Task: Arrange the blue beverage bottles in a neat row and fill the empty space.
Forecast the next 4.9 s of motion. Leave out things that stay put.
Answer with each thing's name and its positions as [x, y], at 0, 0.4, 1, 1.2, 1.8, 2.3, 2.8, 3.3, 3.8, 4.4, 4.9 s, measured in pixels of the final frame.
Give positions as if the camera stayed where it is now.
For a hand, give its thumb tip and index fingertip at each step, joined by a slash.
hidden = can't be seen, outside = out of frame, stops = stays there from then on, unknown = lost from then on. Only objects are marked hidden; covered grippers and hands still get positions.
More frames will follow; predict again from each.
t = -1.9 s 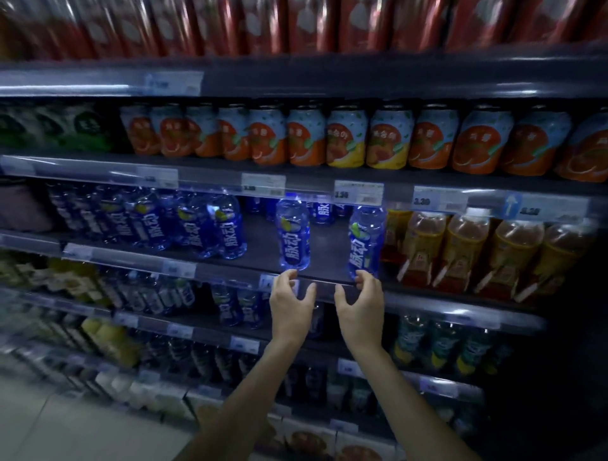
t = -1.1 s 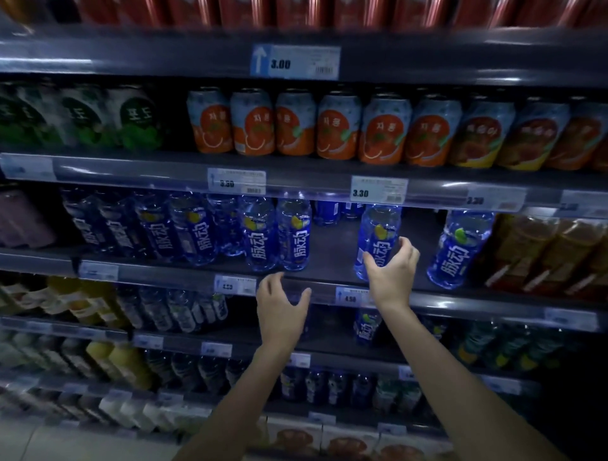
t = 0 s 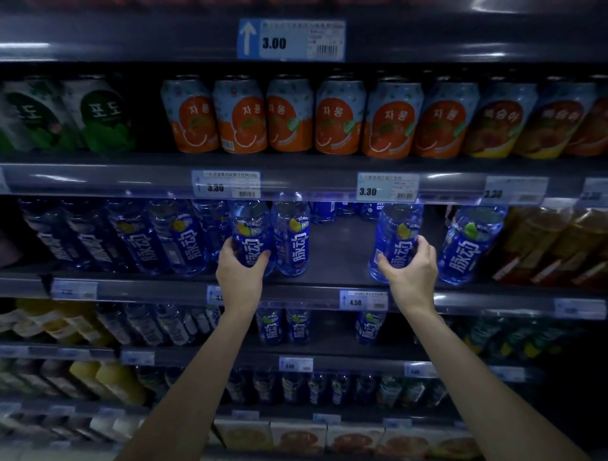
blue bottle with yellow mango label: [253, 238] [251, 237] [252, 238] [254, 238] [267, 240] [305, 239] [317, 241] stops
blue bottle with yellow mango label: [291, 238] [291, 238] [291, 238] [293, 237] [307, 239] [347, 239] [358, 241] stops
left hand: [266, 248]/[230, 236] [266, 248]/[230, 237] [263, 252]/[230, 237] [264, 253]/[236, 239] [280, 254]/[253, 240] [317, 257]/[297, 240] [329, 258]/[306, 242] [330, 260]/[307, 242] [352, 279]/[320, 265] [426, 303]/[407, 279] [422, 296]/[401, 279]
right hand: [379, 254]/[412, 235] [385, 255]/[420, 242] [296, 257]/[321, 236] [283, 247]/[308, 229] [296, 250]/[319, 233] [332, 252]/[363, 239] [343, 255]/[375, 244] [348, 258]/[376, 247] [399, 269]/[416, 259] [450, 250]/[489, 240] [448, 252]/[484, 236]

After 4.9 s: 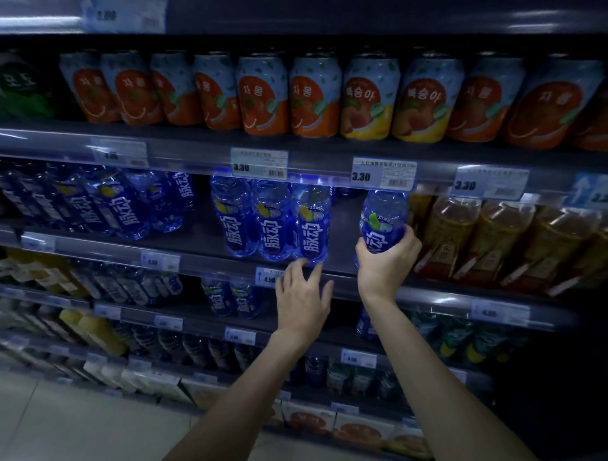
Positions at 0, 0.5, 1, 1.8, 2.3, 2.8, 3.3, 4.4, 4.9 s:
blue bottle with green lime label: [382, 228] [368, 240] [269, 316] [269, 301] [281, 300] stops
left hand: [328, 280]/[316, 262] [304, 294]/[293, 272] [228, 326]/[226, 307] [217, 309]/[210, 295] [223, 298]/[211, 283] [222, 299]/[211, 285] [223, 300]/[214, 291] [222, 311]/[204, 298] [222, 304]/[212, 295]
right hand: [359, 239]/[399, 226] [344, 256]/[383, 238] [252, 338]/[281, 314] [259, 314]/[279, 299] [272, 312]/[291, 299] [253, 326]/[264, 320] [238, 302]/[260, 295] [255, 321]/[273, 312] [271, 315]/[293, 308]

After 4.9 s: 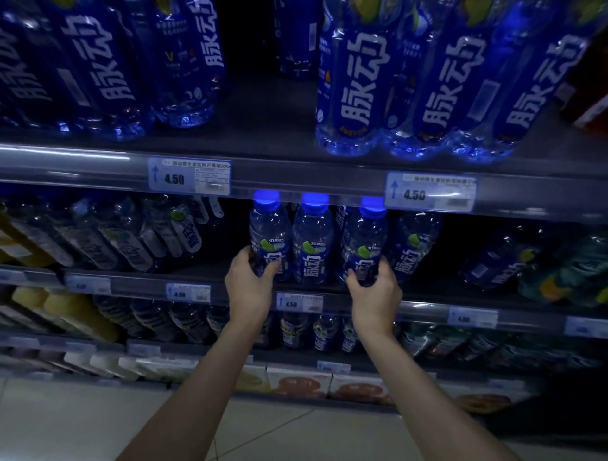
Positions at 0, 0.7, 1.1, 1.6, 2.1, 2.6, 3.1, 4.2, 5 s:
blue bottle with green lime label: [413, 245] [411, 248] [414, 243] [410, 244] [399, 246] [397, 251] [397, 251] [397, 251] hidden
blue bottle with yellow mango label: [500, 259] [500, 259] [500, 259] [500, 259] [500, 259] [500, 259] [501, 260] [514, 273] outside
left hand: [276, 258]/[256, 247] [288, 281]/[251, 271] [317, 300]/[275, 285] [318, 300]/[275, 285] [321, 303]/[277, 286] [388, 314]/[350, 285] [467, 320]/[449, 279] [461, 305]/[442, 270] [536, 218]/[508, 151]
right hand: [352, 268]/[379, 256] [385, 275]/[414, 264] [394, 259]/[427, 254] [392, 262]/[417, 251] [379, 268]/[401, 257] [427, 271]/[455, 257] [494, 270]/[531, 262] [495, 290]/[530, 272] [607, 214]/outside

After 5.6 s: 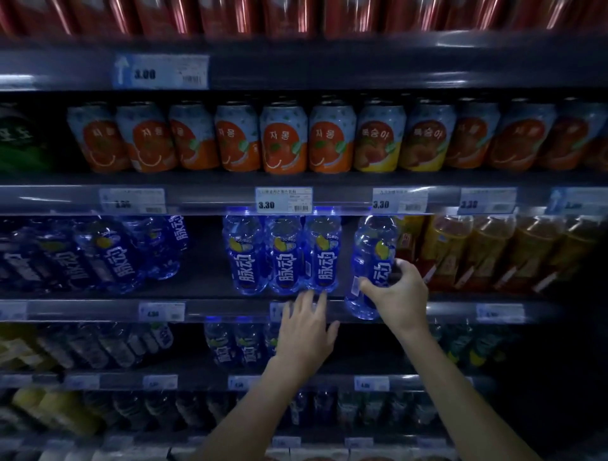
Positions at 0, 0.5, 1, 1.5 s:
blue bottle with yellow mango label: [371, 266] [363, 255] stops
left hand: [337, 318]/[322, 286] [332, 313]/[319, 287] [326, 312]/[311, 287] [325, 313]/[312, 288]
right hand: [358, 278]/[379, 265] [348, 263]/[375, 244] stops

